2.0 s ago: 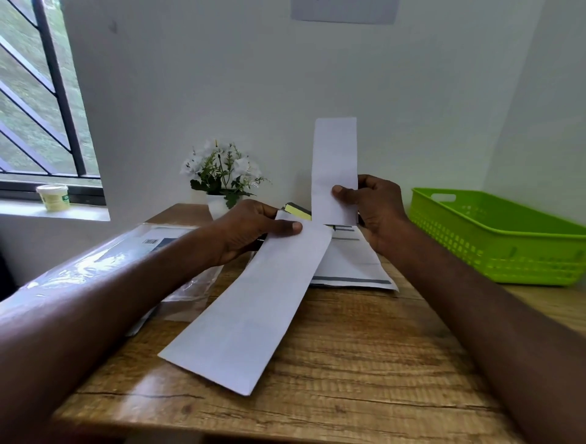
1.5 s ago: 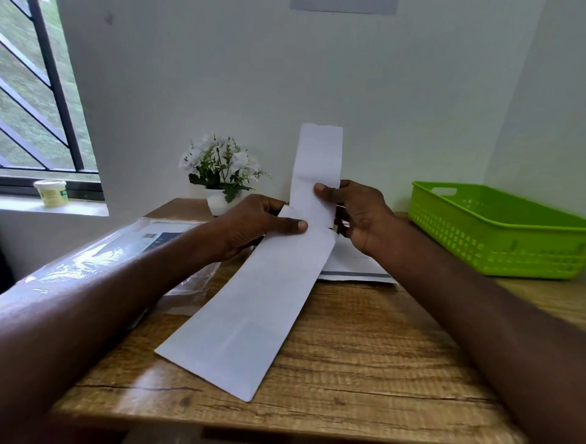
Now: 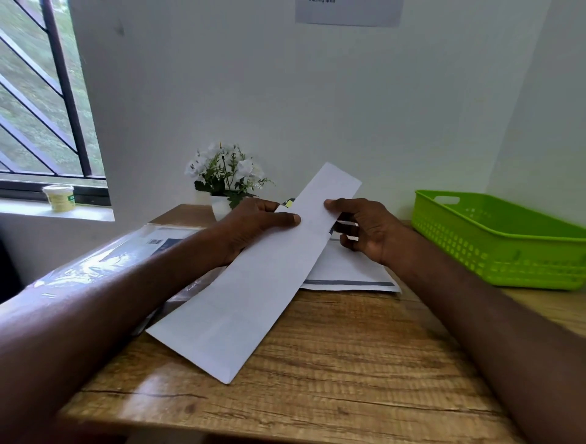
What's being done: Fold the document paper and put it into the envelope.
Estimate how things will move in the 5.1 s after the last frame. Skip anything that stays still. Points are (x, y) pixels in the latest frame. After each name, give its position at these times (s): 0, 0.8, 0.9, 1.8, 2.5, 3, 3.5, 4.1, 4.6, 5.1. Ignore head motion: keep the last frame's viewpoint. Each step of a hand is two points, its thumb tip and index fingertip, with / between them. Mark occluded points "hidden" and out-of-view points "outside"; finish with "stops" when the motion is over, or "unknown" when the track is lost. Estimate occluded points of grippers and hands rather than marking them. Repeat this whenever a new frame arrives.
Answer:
left hand: (297, 222)/(296, 226) (296, 220)/(294, 226) (297, 220)/(296, 225) (297, 219)/(296, 224) (299, 218)/(301, 222) (298, 215)/(299, 222) (295, 212)/(294, 226) (287, 201)/(289, 218) (290, 206)/(291, 221) (294, 207)/(296, 224)
right hand: (324, 204)/(333, 205) (321, 207)/(328, 208) (326, 198)/(332, 202) (315, 212)/(318, 214) (315, 206)/(316, 201) (315, 211)/(315, 200) (315, 215)/(315, 197) (318, 193)/(311, 199) (314, 189)/(308, 209) (315, 188)/(309, 215)

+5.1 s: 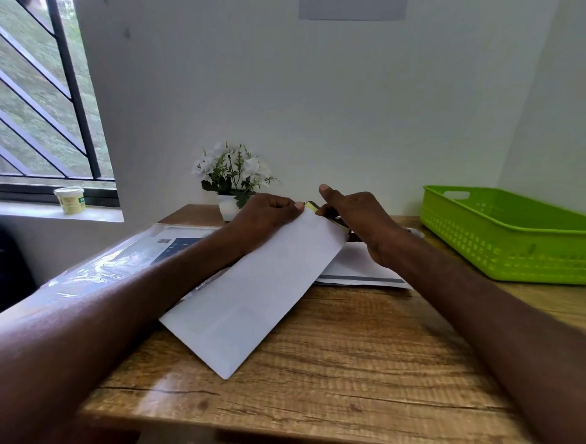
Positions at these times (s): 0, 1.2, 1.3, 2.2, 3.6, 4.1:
long white envelope: (260, 286) (266, 283) (265, 284) (270, 284) (277, 276) (299, 285)
left hand: (301, 205)/(303, 222) (293, 208)/(298, 207) (293, 215)/(301, 202) (293, 206)/(292, 190) (292, 194)/(288, 207) (277, 185)/(279, 191)
right hand: (321, 186)/(317, 213) (315, 220)/(317, 202) (316, 220)/(312, 204) (339, 215)/(332, 204) (325, 192)/(325, 194) (323, 204)/(321, 189)

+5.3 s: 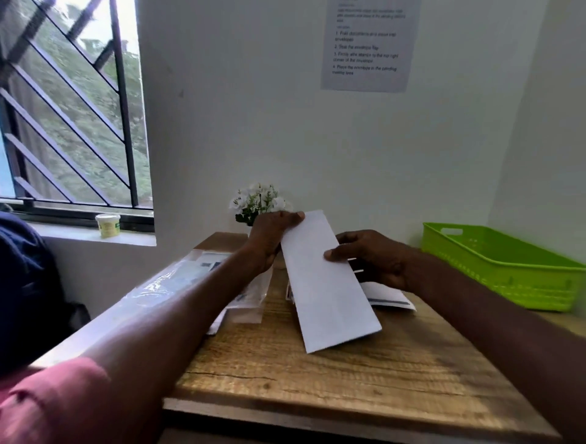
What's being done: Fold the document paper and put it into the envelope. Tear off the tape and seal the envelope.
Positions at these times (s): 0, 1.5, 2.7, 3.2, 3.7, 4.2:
long white envelope: (325, 282) (358, 354) (372, 359) stops
small roll of stamps: hidden (428, 287) (428, 287) (408, 272) (403, 269) (382, 252)
left hand: (304, 219)/(301, 224) (314, 354)/(312, 318) (327, 329)/(333, 298) (376, 251)/(373, 246) (364, 264)/(365, 254) (361, 242)/(362, 240)
right hand: (327, 260)/(322, 251) (378, 359)/(370, 329) (443, 319)/(433, 296) (412, 262)/(418, 260) (403, 265)/(409, 265) (385, 257)/(386, 252)

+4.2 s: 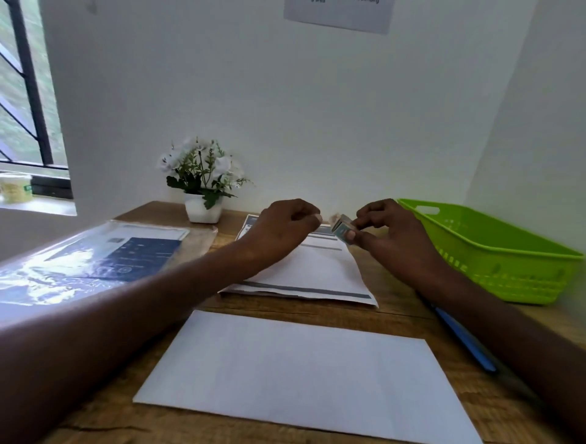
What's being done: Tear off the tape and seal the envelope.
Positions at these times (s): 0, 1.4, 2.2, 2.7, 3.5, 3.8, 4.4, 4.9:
small roll of stamps: (343, 228) (341, 236) (336, 232) (335, 233) (351, 236) (367, 253) (377, 263) (377, 263)
small postage stamp: hidden hidden hidden hidden (327, 220) (335, 232) (341, 227) (341, 224)
left hand: (318, 215)/(320, 213) (328, 227)/(325, 232) (320, 222)/(322, 230) (321, 222)/(322, 228) (321, 216)/(319, 224) (327, 227)/(321, 231) (337, 223)/(333, 226) (337, 220)/(332, 222)
right hand: (345, 234)/(347, 228) (351, 237)/(341, 235) (350, 237)/(336, 226) (347, 218)/(334, 224) (352, 225)/(348, 229) (369, 252)/(367, 250) (342, 222)/(343, 223) (345, 220)/(344, 222)

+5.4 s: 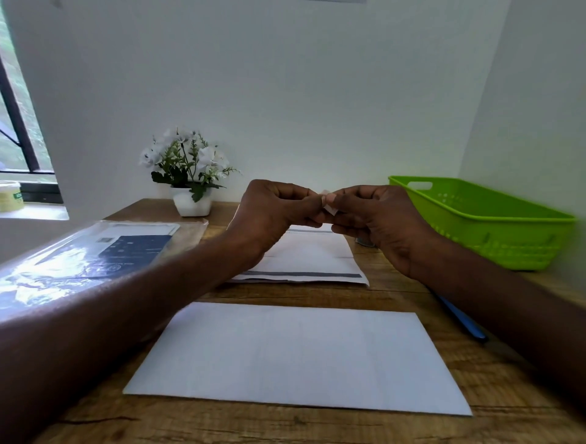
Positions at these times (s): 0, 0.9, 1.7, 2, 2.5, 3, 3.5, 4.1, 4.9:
small postage stamp: (329, 202) (326, 203) (319, 201) (326, 189) (321, 201) (323, 198) (318, 193) (345, 204) (405, 285)
left hand: (322, 199)/(320, 204) (321, 200)/(314, 203) (312, 197)/(303, 203) (313, 193)/(313, 193) (309, 198)/(296, 200) (312, 200)/(312, 201) (308, 194)/(306, 197) (330, 215)/(315, 197) (378, 326)/(393, 302)
right hand: (330, 197)/(330, 203) (328, 199)/(329, 203) (328, 197)/(341, 205) (345, 169)/(336, 184) (330, 199)/(331, 202) (328, 202)/(330, 203) (338, 188)/(336, 193) (345, 203)/(334, 195) (407, 289)/(401, 272)

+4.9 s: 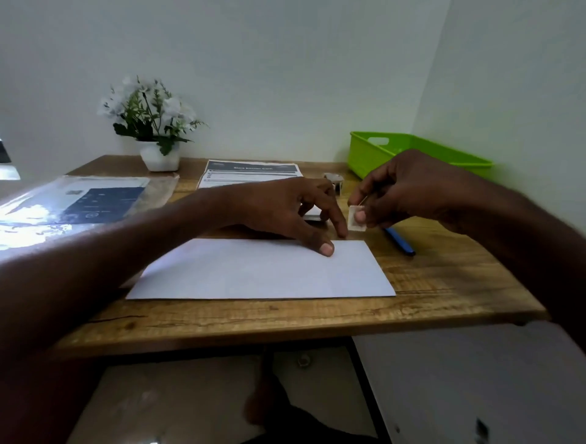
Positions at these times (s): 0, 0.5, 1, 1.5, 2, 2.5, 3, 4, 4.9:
small postage stamp: (357, 218) (360, 241) (362, 244) (361, 247) (356, 247) stops
right hand: (359, 221)/(354, 208) (360, 244)/(354, 228) (363, 249)/(358, 233) (362, 251)/(356, 232) (355, 256)/(353, 235) (357, 247)/(354, 239) (367, 224)/(353, 226) (350, 237)/(367, 236) (385, 251)/(366, 232)

